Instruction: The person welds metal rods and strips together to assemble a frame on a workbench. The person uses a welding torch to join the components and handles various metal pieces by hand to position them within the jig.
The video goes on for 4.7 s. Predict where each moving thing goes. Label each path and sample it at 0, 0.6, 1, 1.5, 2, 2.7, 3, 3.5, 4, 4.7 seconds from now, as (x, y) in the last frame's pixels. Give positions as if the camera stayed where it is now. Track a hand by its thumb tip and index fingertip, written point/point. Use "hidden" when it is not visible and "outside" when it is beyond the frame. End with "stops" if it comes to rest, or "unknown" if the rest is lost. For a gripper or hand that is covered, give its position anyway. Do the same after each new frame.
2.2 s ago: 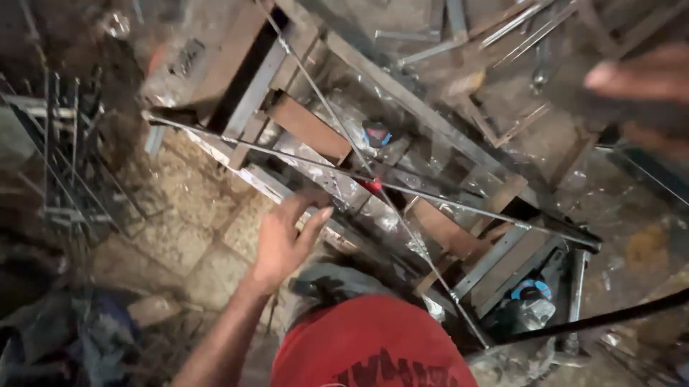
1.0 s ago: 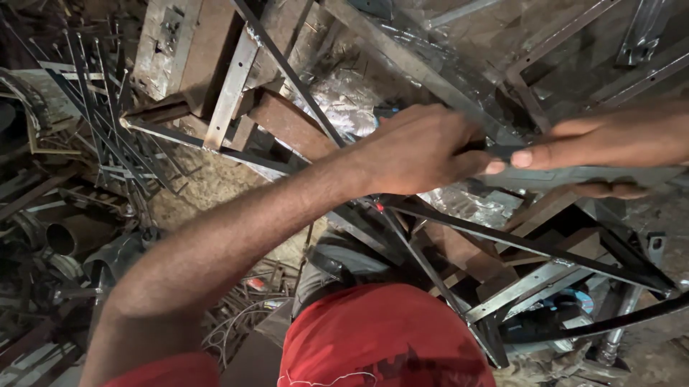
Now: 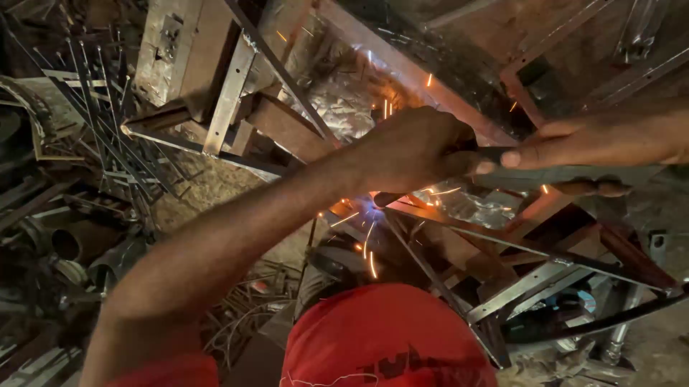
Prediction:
black welding torch: (504, 167) (498, 172) (496, 177) (490, 178) (480, 172) (484, 174) (482, 175) (475, 171) (474, 175) (478, 179)
left hand: (491, 167)/(459, 164) (491, 174)/(460, 167) (490, 178)/(460, 172) (485, 179)/(455, 172) (479, 173)/(455, 166) (483, 175)/(468, 161) (477, 178)/(452, 162) (473, 174)/(440, 166) (470, 176)/(447, 160) (479, 181)/(442, 177)
right hand: (510, 165)/(529, 166) (504, 171)/(525, 177) (494, 177)/(499, 196) (487, 178)/(529, 196) (490, 169)/(513, 186) (489, 172)/(510, 169) (490, 175)/(510, 169) (483, 167)/(505, 180) (482, 174)/(499, 170) (487, 179)/(505, 174)

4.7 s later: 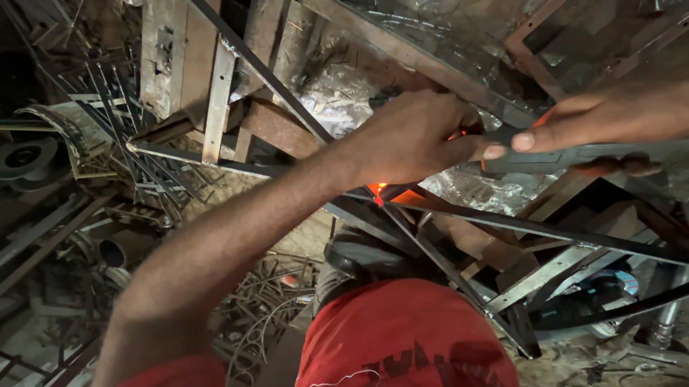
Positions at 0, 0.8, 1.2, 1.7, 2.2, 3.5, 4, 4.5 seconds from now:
black welding torch: (510, 151) (509, 153) (511, 158) stops
left hand: (500, 155)/(460, 153) (496, 153)/(465, 151) (500, 156)/(469, 155) (499, 159)/(467, 153) (500, 160)/(471, 156) (501, 165)/(470, 160) (499, 163)/(474, 158) (503, 167)/(469, 158)
right hand: (525, 149)/(552, 141) (511, 153)/(572, 176) (517, 156)/(544, 169) (510, 160)/(575, 179) (509, 164)/(572, 187) (505, 163)/(551, 181) (523, 163)/(552, 157) (526, 162)/(549, 158)

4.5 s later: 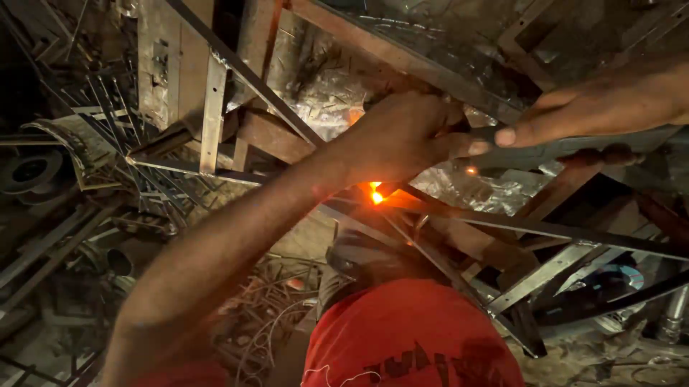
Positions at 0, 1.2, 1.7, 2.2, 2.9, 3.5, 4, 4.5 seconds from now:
black welding torch: (495, 146) (500, 138) (595, 71) outside outside outside stops
left hand: (484, 152)/(452, 146) (485, 139)/(461, 140) (380, 92)/(376, 37) (296, 186)/(297, 160) (364, 248)/(360, 208) (323, 225)/(319, 189) (353, 225)/(347, 182) (311, 212)/(305, 181)
right hand: (511, 145)/(537, 139) (646, 115)/(660, 106) (629, 112)/(672, 136) outside outside outside (428, 245)/(440, 220) (465, 269)/(478, 242)

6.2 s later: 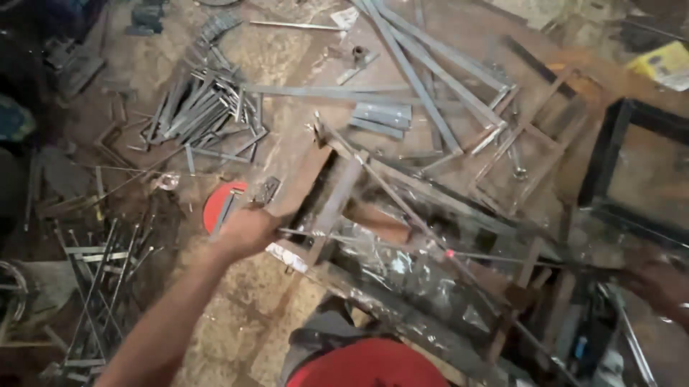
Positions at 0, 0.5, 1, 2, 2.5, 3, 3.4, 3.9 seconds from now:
black welding torch: (590, 322) (590, 322) (590, 322) (590, 322) (590, 322) (590, 322) (580, 321) outside
X-shaped welded metal frame: (450, 255) (560, 198) (453, 226) (367, 195) (394, 216) (439, 269) (594, 226) (594, 226)
left hand: (276, 218)/(274, 210) (260, 134)/(253, 103) (239, 69)/(253, 74) (269, 64)/(274, 74) (227, 91)/(232, 94) (221, 230)/(204, 206) (407, 347)/(416, 311) (429, 353)/(433, 323)

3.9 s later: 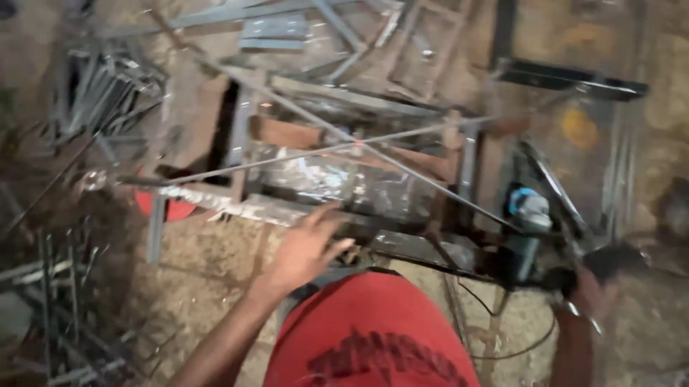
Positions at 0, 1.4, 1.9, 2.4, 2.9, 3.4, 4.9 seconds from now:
black welding torch: (608, 263) (465, 154) (594, 93) (469, 138) (459, 132) stops
left hand: (349, 244)/(345, 220) (470, 198)/(450, 175) (462, 196)/(452, 185) (457, 199)/(443, 183) (457, 205)/(445, 181) stops
right hand: (570, 272)/(574, 266) (476, 178)/(460, 190) (571, 198)/(544, 190) (462, 201)/(449, 204) (455, 193)/(441, 206) stops

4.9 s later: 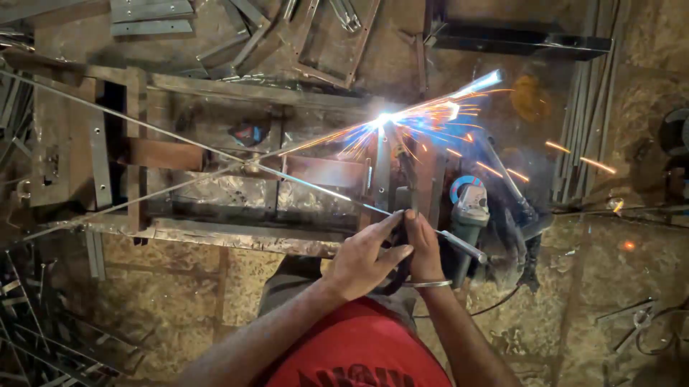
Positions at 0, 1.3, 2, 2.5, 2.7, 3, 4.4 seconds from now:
black welding torch: (407, 191) (407, 188) (411, 186) (410, 180) (402, 177) (345, 197) (215, 162)
left hand: (408, 250)/(399, 209) (407, 250)/(399, 207) (410, 245)/(405, 203) (409, 242)/(401, 201) (399, 239)/(386, 190) (334, 238)/(343, 217) (208, 184)/(241, 187)
right hand: (414, 213)/(398, 220) (414, 208)/(398, 215) (419, 204)/(402, 211) (418, 197)/(401, 208) (411, 194)/(391, 195) (354, 213)/(344, 211) (217, 193)/(241, 173)

